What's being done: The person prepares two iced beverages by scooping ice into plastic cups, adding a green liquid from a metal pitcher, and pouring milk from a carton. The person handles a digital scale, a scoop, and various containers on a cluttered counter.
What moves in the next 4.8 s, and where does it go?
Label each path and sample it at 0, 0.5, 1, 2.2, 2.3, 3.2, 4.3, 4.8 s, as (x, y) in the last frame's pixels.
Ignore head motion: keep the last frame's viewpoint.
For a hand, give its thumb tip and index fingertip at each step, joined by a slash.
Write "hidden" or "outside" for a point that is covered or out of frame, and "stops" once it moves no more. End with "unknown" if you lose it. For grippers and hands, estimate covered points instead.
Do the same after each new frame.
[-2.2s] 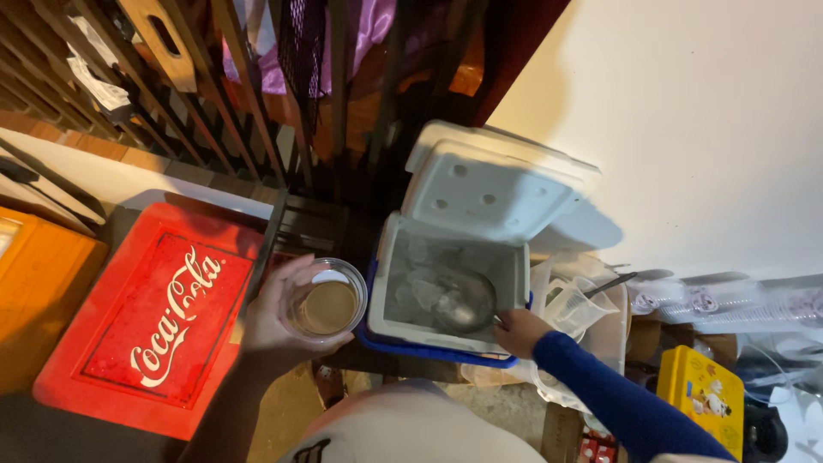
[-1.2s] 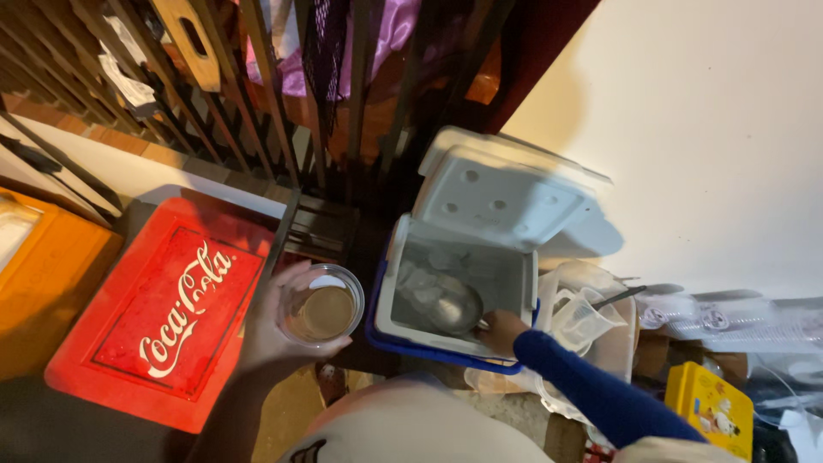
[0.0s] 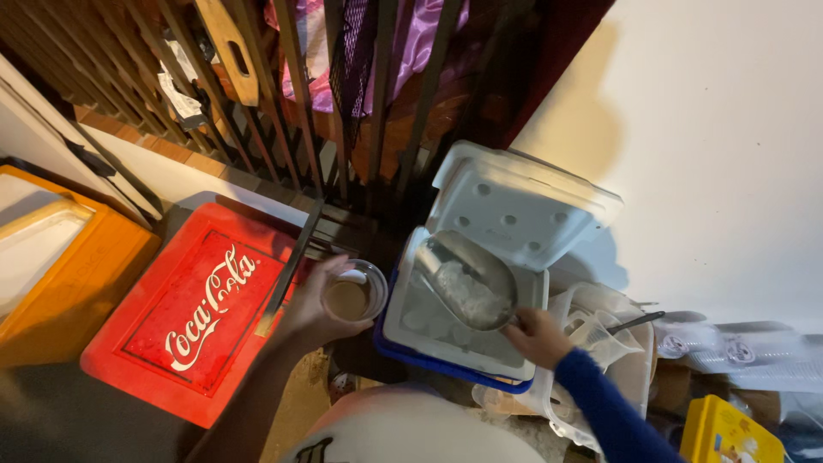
clear plastic cup with light brown drink base: (354, 292) (356, 299) (334, 281) (351, 278) (350, 277) (364, 293) (342, 280) (339, 276)
metal ice scoop: (468, 282) (411, 304) (471, 284) (458, 309) (470, 309) (461, 317) (471, 317) (452, 322)
left hand: (369, 324)/(342, 255) (375, 327)/(355, 265) (355, 306)/(329, 254) (370, 304)/(337, 250) (367, 305)/(337, 253) (374, 326)/(358, 258) (364, 308)/(326, 250) (360, 308)/(326, 249)
right hand: (505, 329)/(508, 329) (471, 320)/(471, 313) (538, 315)/(524, 298) (491, 334)/(494, 336) (500, 337)/(505, 340) (522, 349)/(520, 342) (498, 346)/(502, 344) (481, 346)/(488, 348)

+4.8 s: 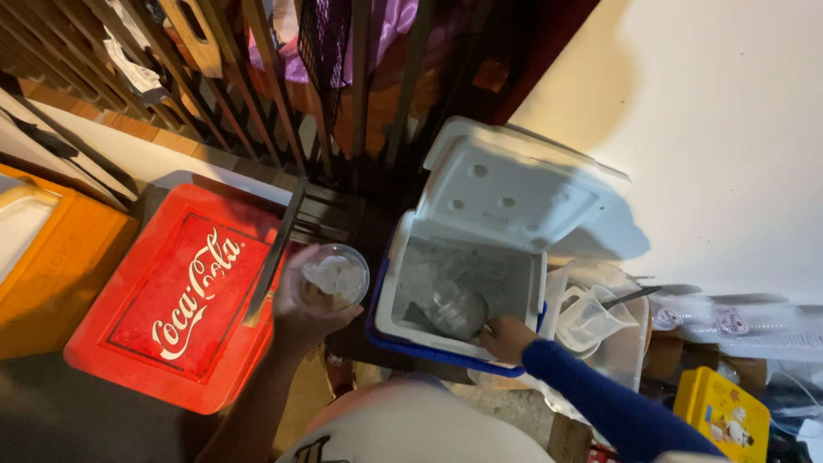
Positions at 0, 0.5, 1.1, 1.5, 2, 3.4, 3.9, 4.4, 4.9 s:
clear plastic cup with light brown drink base: (333, 278) (332, 284) (361, 285) (394, 284) (396, 270) (388, 275) (383, 274) (352, 254) (353, 265)
metal ice scoop: (453, 310) (479, 304) (494, 294) (474, 304) (477, 302) (477, 290) (475, 295) (500, 285) (498, 313)
left hand: (357, 309)/(317, 250) (358, 313)/(318, 254) (380, 319)/(352, 247) (413, 325)/(402, 247) (410, 309)/(396, 239) (414, 308)/(391, 240) (408, 311)/(387, 240) (355, 289)/(360, 214) (376, 298)/(347, 232)
right hand: (483, 334)/(490, 334) (513, 341)/(520, 340) (549, 338)/(547, 333) (549, 334)/(544, 325) (542, 337)/(531, 321) (544, 328)/(541, 323) (547, 327)/(543, 322) (552, 327)/(543, 309) (547, 337)/(552, 334)

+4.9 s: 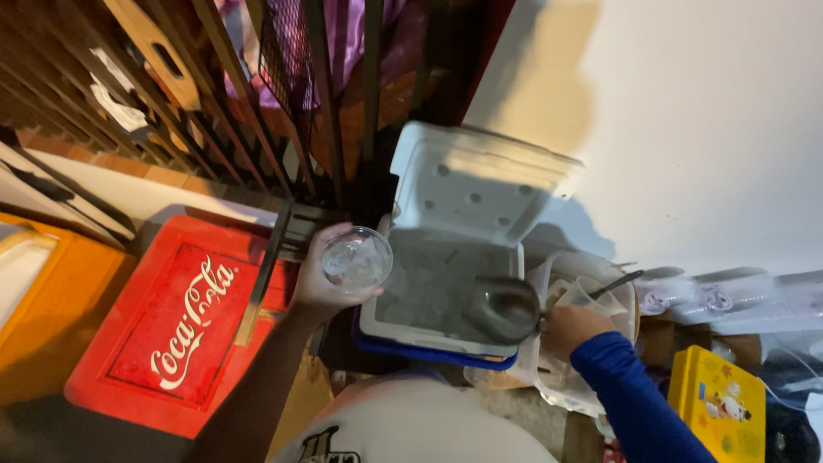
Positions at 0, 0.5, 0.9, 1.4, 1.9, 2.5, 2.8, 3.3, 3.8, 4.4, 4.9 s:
clear plastic cup with light brown drink base: (354, 261) (355, 271) (353, 272) (351, 274) (342, 278) (333, 282) (332, 281) (331, 280) (329, 281) (320, 283) (388, 287)
metal ice scoop: (502, 310) (470, 309) (448, 308) (444, 291) (492, 289) (471, 275) (450, 296) (477, 288) (428, 283) (447, 276) (511, 295)
left hand: (376, 293)/(348, 229) (383, 295)/(346, 245) (382, 298)/(346, 244) (380, 299)/(346, 247) (372, 304)/(336, 250) (367, 307)/(329, 252) unknown
right hand: (551, 335)/(556, 331) (512, 330)/(513, 330) (484, 331)/(489, 328) (481, 315)/(484, 310) (531, 316)/(532, 312) (504, 292)/(510, 289) (492, 298)/(473, 291) (517, 301)/(522, 298) (475, 295)/(474, 287) (499, 305)/(497, 302) (590, 331)/(576, 319)

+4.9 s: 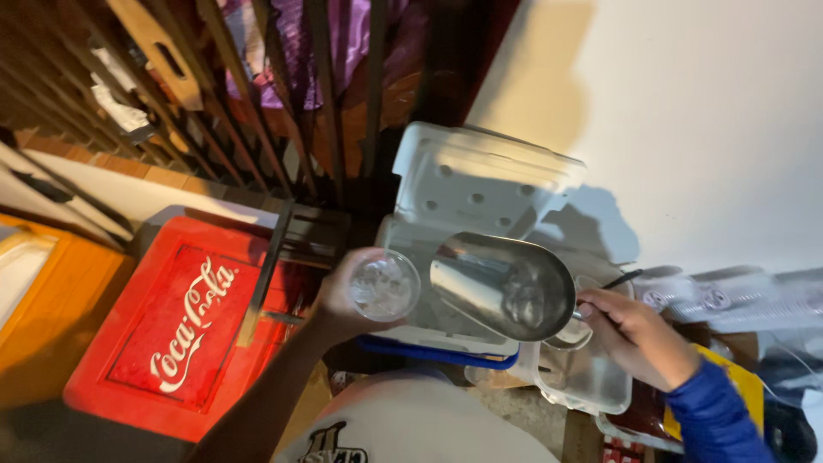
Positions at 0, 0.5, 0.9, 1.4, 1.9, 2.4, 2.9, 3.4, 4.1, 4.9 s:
clear plastic cup with light brown drink base: (382, 286) (404, 292) (405, 285) (368, 275) (144, 425) outside outside outside outside hidden
metal ice scoop: (505, 287) (487, 295) (502, 294) (467, 284) (352, 281) stops
left hand: (403, 321)/(381, 253) (425, 333)/(413, 258) (422, 326)/(404, 252) (394, 310)/(364, 243) (229, 409)/(133, 384) outside outside outside outside outside
right hand: (584, 318)/(570, 307) (571, 318)/(561, 300) (592, 315)/(582, 299) (528, 300)/(529, 293) (317, 328)/(290, 275) outside outside outside outside outside

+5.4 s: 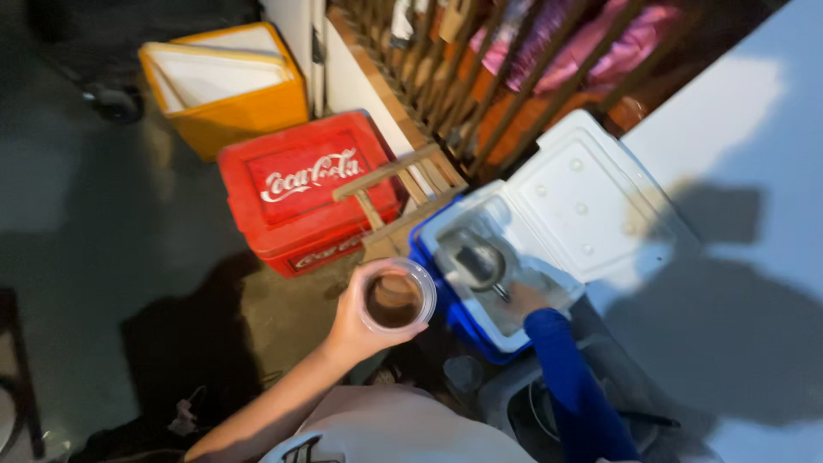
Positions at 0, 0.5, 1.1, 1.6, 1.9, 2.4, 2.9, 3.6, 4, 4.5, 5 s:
metal ice scoop: (477, 261) (537, 290) (497, 279) (498, 306) (484, 303) (476, 297) (467, 303) (485, 293) (497, 271) (476, 249) (479, 251)
clear plastic cup with dark brown drink base: (396, 297) (391, 262) (416, 227) (419, 220) (420, 219) (417, 219) (416, 214) (418, 220) (436, 226) stops
left hand: (421, 329)/(389, 265) (411, 295)/(393, 231) (427, 262)/(424, 201) (432, 254)/(428, 196) (434, 251)/(426, 193) (431, 252)/(425, 193) (429, 247)/(425, 184) (425, 254)/(429, 196) (440, 257)/(449, 204) stops
right hand: (499, 290)/(509, 285) (569, 313)/(585, 323) (491, 305)/(495, 310) (522, 340)/(530, 339) (497, 343)/(507, 343) (489, 330)/(494, 332) (484, 328)/(491, 333) (505, 345)/(511, 337) (538, 324)/(542, 316) (515, 292)/(520, 281) (522, 295)/(529, 282)

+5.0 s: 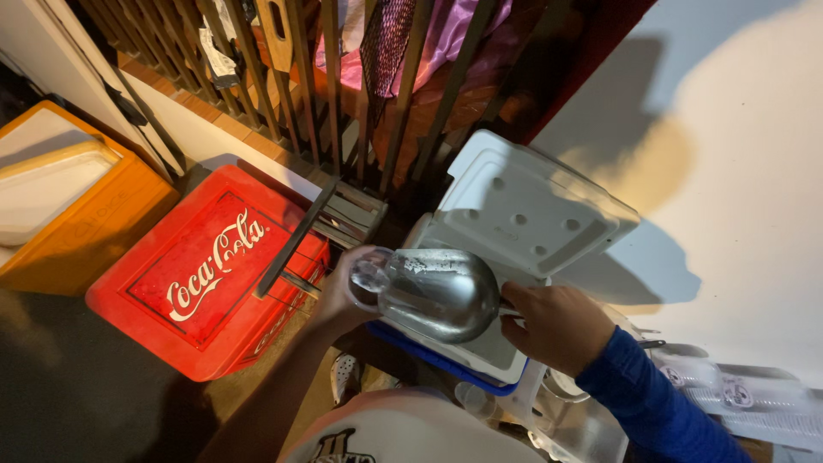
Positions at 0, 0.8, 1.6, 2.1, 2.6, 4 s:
metal ice scoop: (438, 295) (539, 331) (441, 301) (461, 299) (484, 307) (516, 316)
clear plastic cup with dark brown drink base: (370, 279) (373, 279) (361, 273) (358, 274) (375, 276) (389, 280)
left hand: (395, 315)/(374, 250) (401, 307)/(365, 249) (388, 299)/(352, 244) (387, 296)/(353, 243) (396, 309)/(372, 245) (409, 312)/(386, 250)
right hand: (505, 322)/(503, 301) (589, 355)/(587, 357) (473, 329)/(472, 323) (485, 339)/(493, 335) (525, 359)/(529, 356) (561, 340)/(568, 340)

